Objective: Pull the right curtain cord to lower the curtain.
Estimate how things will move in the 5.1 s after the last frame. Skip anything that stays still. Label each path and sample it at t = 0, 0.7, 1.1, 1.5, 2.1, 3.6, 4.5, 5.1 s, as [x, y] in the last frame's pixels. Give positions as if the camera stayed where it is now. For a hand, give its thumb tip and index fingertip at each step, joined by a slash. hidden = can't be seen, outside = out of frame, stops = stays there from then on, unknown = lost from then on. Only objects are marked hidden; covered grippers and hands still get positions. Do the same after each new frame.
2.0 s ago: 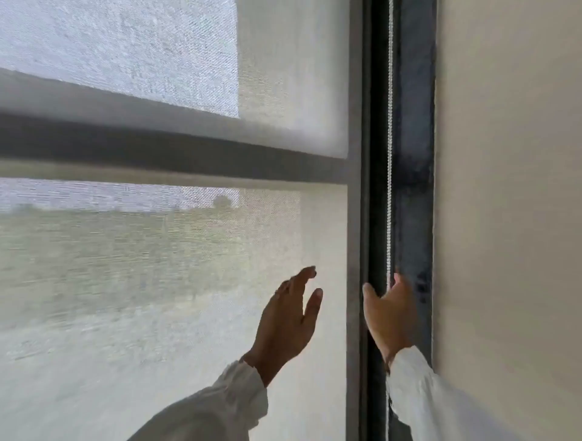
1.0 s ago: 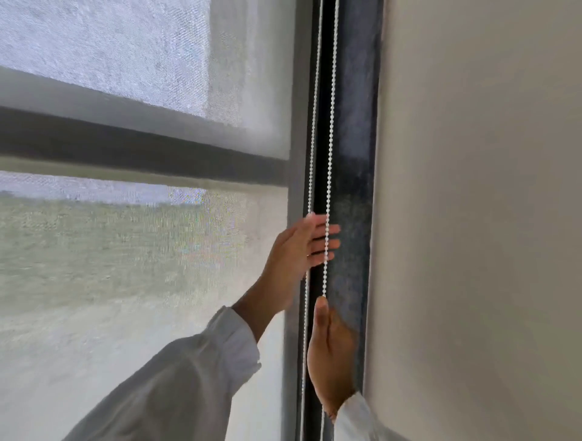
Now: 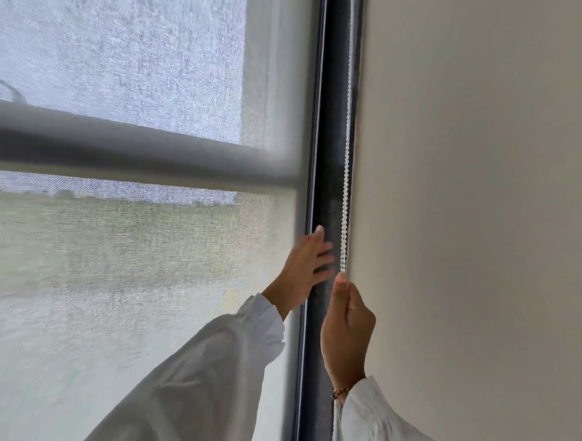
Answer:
white beaded blind cord: [345, 223] [355, 215] [313, 215] [271, 219] [294, 261] [279, 316] [362, 410] [371, 376]
grey roller blind: [155, 218] [155, 218] [155, 218] [155, 218] [84, 233] [33, 252] [48, 256] [19, 231]
left hand: [329, 228]/[328, 237] [355, 235]/[323, 226] [321, 252]/[321, 257] [275, 251]/[291, 292] [281, 376]/outside outside [318, 169]/[351, 280] outside
right hand: [341, 277]/[330, 305] [355, 289]/[332, 326] [359, 296]/[331, 345] [339, 279]/[356, 268] [310, 110]/[284, 151] [323, 75]/[282, 121] [329, 416]/outside outside/[376, 83]

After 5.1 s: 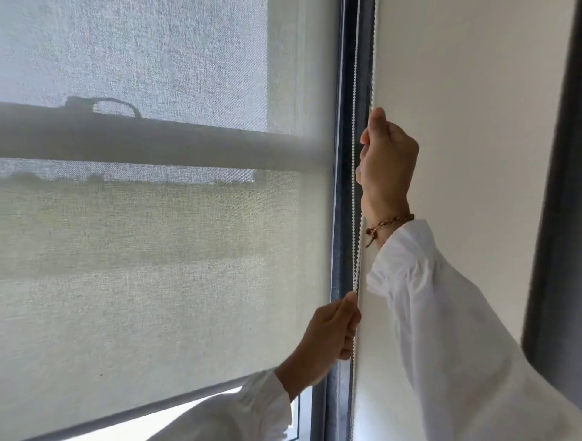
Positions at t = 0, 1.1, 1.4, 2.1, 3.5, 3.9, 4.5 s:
white beaded blind cord: [361, 227] [346, 195] [350, 216] [335, 206] [327, 208] [337, 208] [344, 195]
grey roller blind: [168, 200] [214, 176] [213, 170] [221, 151] [232, 130] [230, 122] [230, 110]
left hand: [353, 295]/[352, 330] [347, 209]/[351, 230] [346, 259]/[346, 278] [334, 133]/[351, 145] [323, 151]/[339, 159] [329, 159]/[335, 179] [337, 231]/[338, 252]
right hand: [375, 106]/[360, 141] [366, 172]/[337, 181] [358, 135]/[352, 166] [329, 243]/[328, 271] [319, 239]/[309, 246] [365, 185]/[338, 187] [352, 117]/[338, 125]

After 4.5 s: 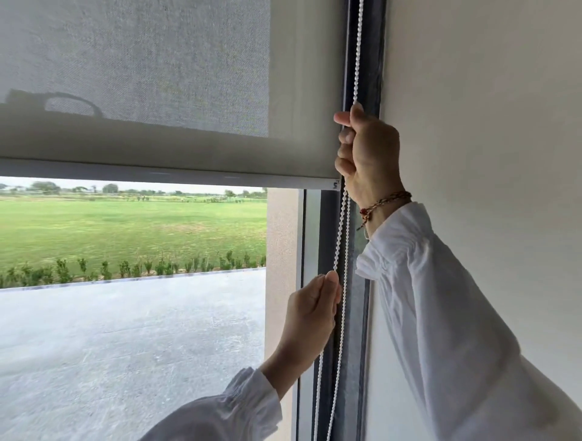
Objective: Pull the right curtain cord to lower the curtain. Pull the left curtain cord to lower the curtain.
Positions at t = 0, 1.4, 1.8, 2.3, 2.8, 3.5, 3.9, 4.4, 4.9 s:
white beaded blind cord: [341, 223] [361, 232] [365, 232] [351, 226] [287, 199] hidden hidden hidden hidden
grey roller blind: [173, 95] [160, 69] [154, 61] [158, 77] [158, 77] [158, 77] [158, 77] hidden hidden
left hand: [333, 273]/[334, 307] [341, 295]/[342, 328] [338, 296]/[338, 326] [335, 292]/[341, 321] [127, 272]/[151, 263] unknown
right hand: [355, 107]/[335, 119] [387, 126]/[366, 149] [392, 131]/[369, 153] [368, 149]/[352, 150] [171, 193]/[183, 177] outside unknown

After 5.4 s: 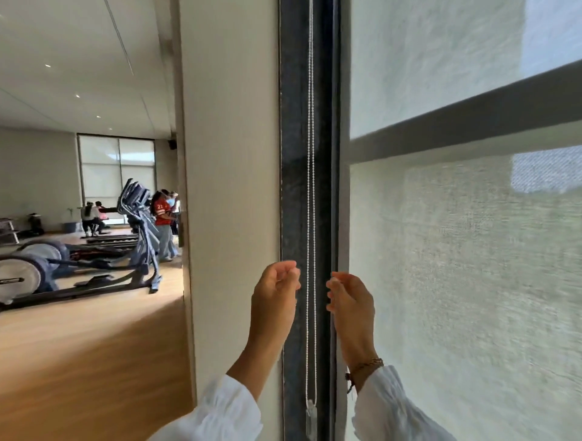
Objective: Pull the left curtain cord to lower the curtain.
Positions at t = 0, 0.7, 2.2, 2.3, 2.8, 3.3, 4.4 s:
white beaded blind cord: [311, 214] [291, 202] [71, 178] [100, 178] [146, 185] [134, 177] [122, 219]
grey roller blind: [464, 218] [464, 218] [464, 218] [464, 218] [464, 218] [34, 174] [33, 214]
left hand: [295, 267]/[301, 262] [296, 224]/[300, 214] [75, 191]/[52, 225] [84, 201]/[77, 225] [204, 176]/[225, 175] [119, 190]/[102, 214] [122, 146]/[104, 162]
right hand: [334, 279]/[326, 274] [317, 221]/[306, 244] [64, 107]/[81, 127] [78, 105]/[80, 117] [107, 117]/[116, 117] [122, 105]/[119, 116] [121, 229]/[129, 259]

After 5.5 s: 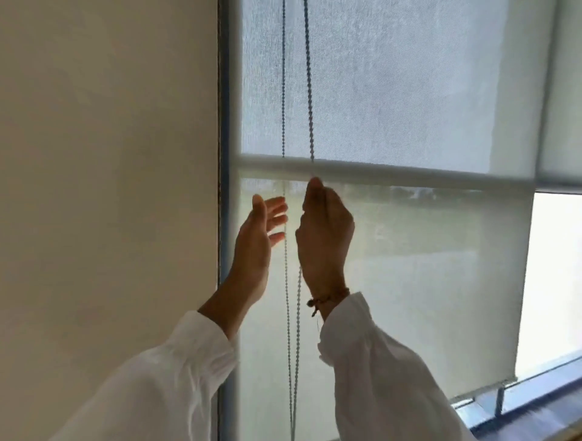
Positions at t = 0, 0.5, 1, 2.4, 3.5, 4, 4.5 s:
white beaded blind cord: [309, 209] [333, 210] [312, 213] [313, 225] [308, 234] [303, 239] [305, 230]
grey roller blind: [382, 214] [384, 190] [385, 188] [393, 179] [401, 167] [396, 158] [395, 147]
left hand: [258, 198]/[289, 199] [304, 117]/[322, 155] [316, 261]/[317, 297] [320, 283]/[327, 310] [290, 141]/[306, 172] [308, 263]/[318, 294] [269, 181]/[302, 190]
right hand: [312, 179]/[300, 211] [343, 210]/[313, 240] [321, 120]/[308, 145] [313, 139]/[297, 156] [345, 225]/[307, 230] [307, 142]/[294, 161] [310, 200]/[298, 230]

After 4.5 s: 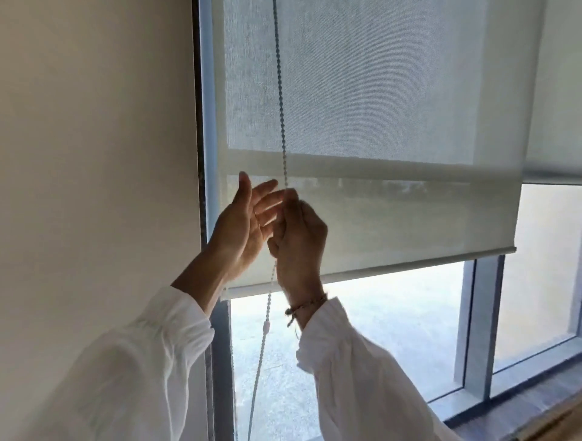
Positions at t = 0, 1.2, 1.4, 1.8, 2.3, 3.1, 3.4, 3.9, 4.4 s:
white beaded blind cord: [281, 223] [289, 213] [289, 216] [279, 216] [274, 185] [289, 199] [299, 188] [292, 136] [288, 168]
grey roller blind: [373, 141] [371, 98] [368, 98] [373, 81] [371, 74] [379, 62] [377, 53] [376, 55] [375, 48]
left hand: [245, 176]/[280, 184] [290, 236]/[301, 263] [259, 212]/[299, 233] [265, 118]/[291, 130] [275, 197]/[283, 227] [290, 227]/[294, 256] [273, 226]/[303, 249] [277, 41]/[304, 56] [277, 88]/[288, 98]
right hand: [285, 193]/[273, 222] [289, 115]/[277, 146] [301, 121]/[290, 160] [281, 230]/[283, 263] [317, 158]/[290, 162] [283, 106]/[275, 138] [296, 140]/[287, 173] [291, 144]/[284, 176] [287, 177]/[284, 211]

